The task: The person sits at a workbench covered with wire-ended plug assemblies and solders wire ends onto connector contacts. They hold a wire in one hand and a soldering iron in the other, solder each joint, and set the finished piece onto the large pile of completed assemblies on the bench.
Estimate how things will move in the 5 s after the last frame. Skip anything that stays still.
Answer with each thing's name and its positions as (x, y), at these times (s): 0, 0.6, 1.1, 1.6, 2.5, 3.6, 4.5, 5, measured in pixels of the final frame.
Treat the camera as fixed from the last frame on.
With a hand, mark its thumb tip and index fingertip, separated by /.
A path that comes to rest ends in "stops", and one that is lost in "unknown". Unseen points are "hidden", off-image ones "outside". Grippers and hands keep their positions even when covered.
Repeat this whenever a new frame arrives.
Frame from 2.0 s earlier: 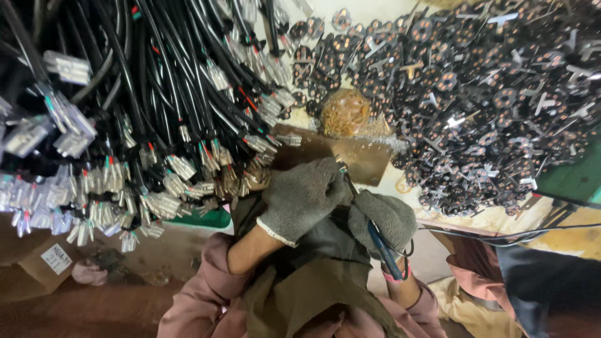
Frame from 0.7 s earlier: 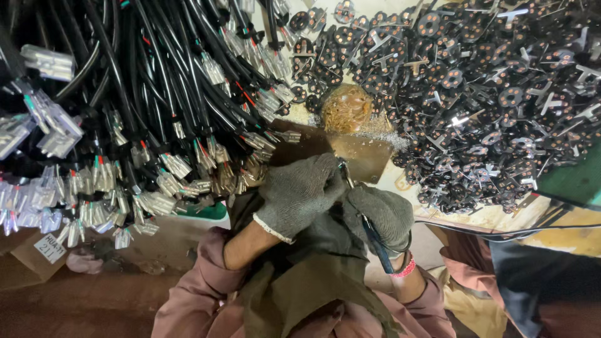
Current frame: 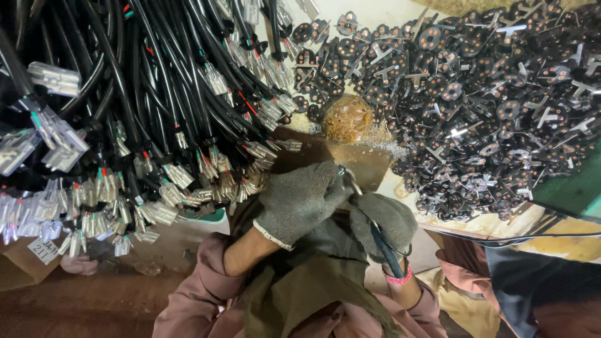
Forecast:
blue-handled soldering iron: (377, 232) (421, 244) (388, 224) (358, 244) (373, 233) (396, 235) (360, 218) (365, 220)
black cable with red and green wires: (336, 175) (329, 177) (337, 184) (335, 179) (330, 200) (315, 172) (335, 196) (337, 188)
round black contact disc: (341, 170) (334, 174) (342, 182) (340, 176) (337, 183) hidden (342, 179) (345, 176)
left hand: (345, 189)/(333, 185) (329, 184)/(323, 184) (337, 193)/(331, 189) (342, 187)/(326, 180) (328, 210)/(337, 194) (319, 175)/(315, 173) (335, 202)/(330, 196) (322, 195)/(335, 178)
right hand: (354, 213)/(364, 200) (409, 212)/(413, 201) (371, 209)/(380, 194) (338, 212)/(342, 204) (377, 216)/(372, 202) (365, 192)/(373, 188) (336, 201)/(353, 187) (341, 191)/(359, 180)

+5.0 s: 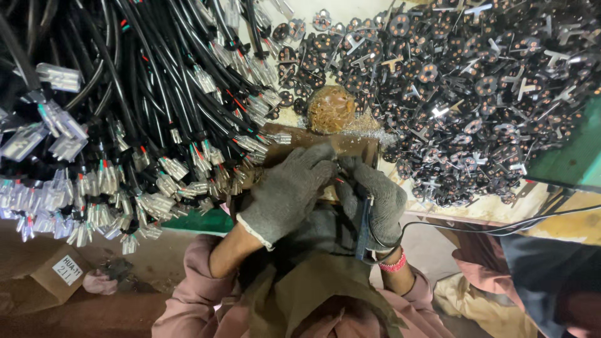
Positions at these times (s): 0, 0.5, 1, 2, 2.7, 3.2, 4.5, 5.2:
blue-handled soldering iron: (366, 210) (362, 208) (365, 208) (393, 212) (378, 226) (378, 224) (366, 208) (362, 206)
left hand: (321, 187)/(331, 169) (326, 182)/(326, 167) (316, 182)/(327, 170) (319, 191)/(327, 178) (320, 193)/(328, 176) (312, 197)/(328, 174) (320, 181)/(328, 161) (330, 191)/(334, 173)
right hand: (341, 184)/(357, 170) (341, 179)/(351, 161) (342, 186)/(350, 166) (344, 194)/(357, 184) (354, 208)/(361, 194) (356, 212)/(364, 199) (334, 176)/(357, 168) (334, 188)/(353, 162)

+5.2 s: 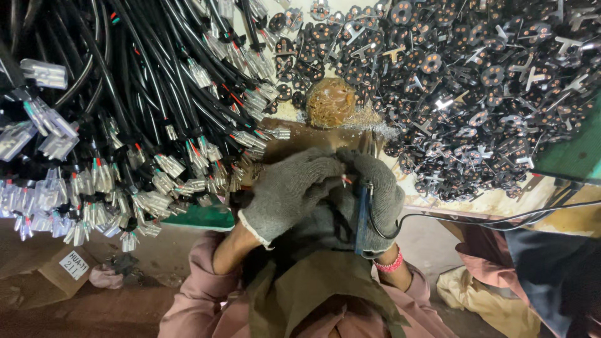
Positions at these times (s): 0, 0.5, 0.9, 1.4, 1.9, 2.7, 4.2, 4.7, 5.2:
blue-handled soldering iron: (364, 202) (368, 200) (374, 199) (373, 218) (363, 224) (370, 219) (372, 217) (370, 217) (400, 217)
black cable with red and green wires: (340, 179) (334, 171) (332, 171) (331, 169) (329, 165) stops
left hand: (332, 187)/(336, 168) (331, 179)/(330, 161) (330, 175)/(328, 163) (329, 175)/(328, 162) (328, 176)/(330, 160) (332, 172)/(331, 158) (336, 171)/(330, 166) (339, 177)/(330, 160) (332, 163)/(327, 162)
right hand: (335, 184)/(355, 158) (338, 180)/(348, 158) (344, 186)/(357, 162) (352, 204)/(360, 191) (339, 206)/(348, 193) (347, 209)/(356, 192) (349, 199)/(358, 188) (349, 203)/(357, 187) (383, 191)/(385, 179)

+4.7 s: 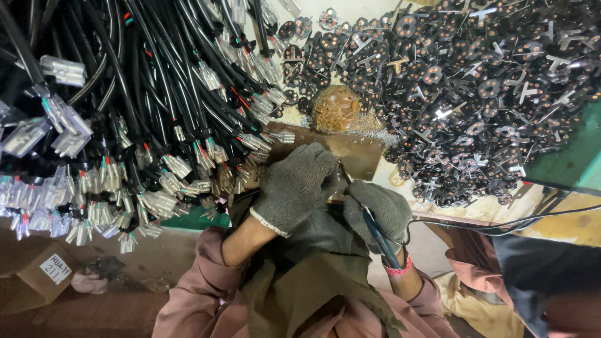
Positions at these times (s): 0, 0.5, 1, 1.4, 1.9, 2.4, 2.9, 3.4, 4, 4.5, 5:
blue-handled soldering iron: (369, 222) (397, 222) (391, 175) (388, 197) (376, 208) (381, 216) (378, 225) (381, 209) (391, 204) (370, 211) (377, 204)
black cable with red and green wires: (333, 168) (333, 166) (318, 164) (319, 165) (318, 164) (325, 168) (320, 162) (330, 169) (335, 189) (335, 172) (335, 172)
round black contact disc: (338, 161) (337, 161) (322, 159) (323, 160) (322, 159) (329, 163) (323, 157) (331, 174) (340, 193) (342, 167) (341, 168)
left hand: (339, 182)/(332, 165) (333, 169)/(328, 167) (317, 169)/(314, 165) (317, 168)/(315, 166) (320, 174)/(315, 167) (324, 175)/(322, 168) (318, 164)/(315, 161) (333, 178)/(333, 169) (312, 192)/(334, 172) (333, 184)/(333, 170) (331, 180)/(331, 169)
right hand: (348, 207)/(357, 193) (381, 197)/(384, 185) (374, 130)/(388, 126) (366, 169)/(381, 156) (356, 171)/(356, 167) (353, 181)/(370, 178) (348, 196)/(365, 183) (361, 178)/(367, 171) (359, 201)/(375, 173) (341, 182)/(363, 169) (345, 181)/(359, 165)

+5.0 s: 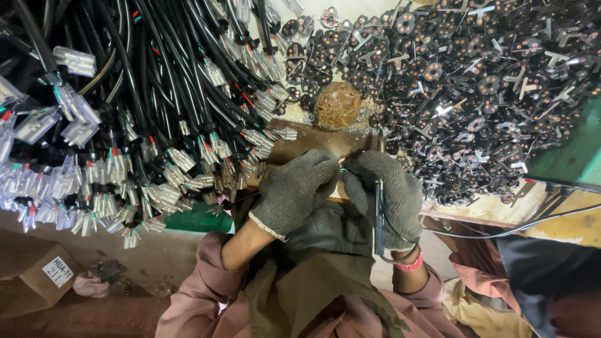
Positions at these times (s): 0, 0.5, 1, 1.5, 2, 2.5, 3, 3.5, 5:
blue-handled soldering iron: (379, 202) (399, 204) (377, 230) (376, 231) (416, 226) (386, 207) (398, 221) (405, 220) (379, 218)
black cable with red and green wires: (337, 171) (337, 172) (338, 171) (338, 171) (337, 170) (326, 162) (343, 173) (335, 196) hidden
round black contact disc: (343, 167) (343, 168) (343, 168) (344, 168) (342, 167) (330, 159) (349, 170) (358, 188) hidden
left hand: (333, 180)/(333, 168) (334, 176)/(331, 170) (336, 175)/(329, 171) (336, 174)/(330, 171) (335, 171)/(329, 167) (323, 168)/(317, 166) (341, 179)/(334, 176) (310, 207)/(312, 189) (314, 194)/(314, 189)
right hand: (346, 179)/(361, 163) (363, 182)/(378, 176) (355, 215)/(364, 198) (354, 215)/(362, 200) (399, 194)/(400, 186) (374, 180)/(381, 171) (377, 193)/(374, 195) (379, 185)/(396, 180) (365, 190)/(373, 179)

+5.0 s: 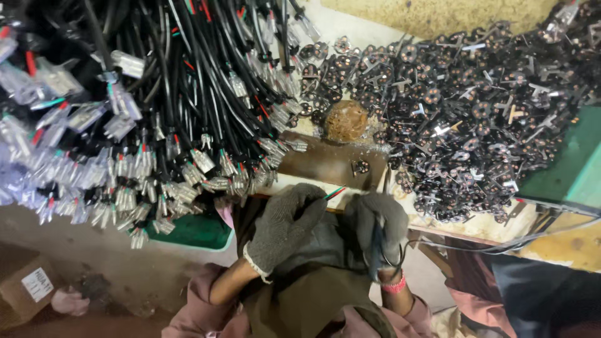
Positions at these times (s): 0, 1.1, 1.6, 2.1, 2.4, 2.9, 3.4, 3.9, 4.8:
blue-handled soldering iron: (378, 233) (397, 234) (384, 246) (393, 232) (387, 223) (377, 219) (389, 247) (382, 239) (380, 237)
black cable with red and green wires: (331, 196) (340, 218) (337, 220) (344, 211) (330, 165) (338, 179) stops
round black contact disc with metal tab: (361, 167) (361, 167) (361, 167) (361, 167) (361, 167) (352, 170) (345, 172) stops
left hand: (317, 208)/(317, 202) (333, 222)/(331, 217) (330, 218)/(334, 214) (340, 215)/(340, 210) (326, 178)/(321, 173) (334, 185)/(328, 177) (336, 185)/(331, 183) (336, 185)/(332, 183) (342, 189)/(337, 184)
right hand: (365, 206)/(373, 196) (355, 214)/(390, 194) (349, 211)/(366, 208) (353, 212)/(380, 198) (367, 189)/(387, 190) (348, 190)/(374, 181) (361, 211)/(370, 203) (360, 223)/(367, 209) (359, 223)/(367, 208)

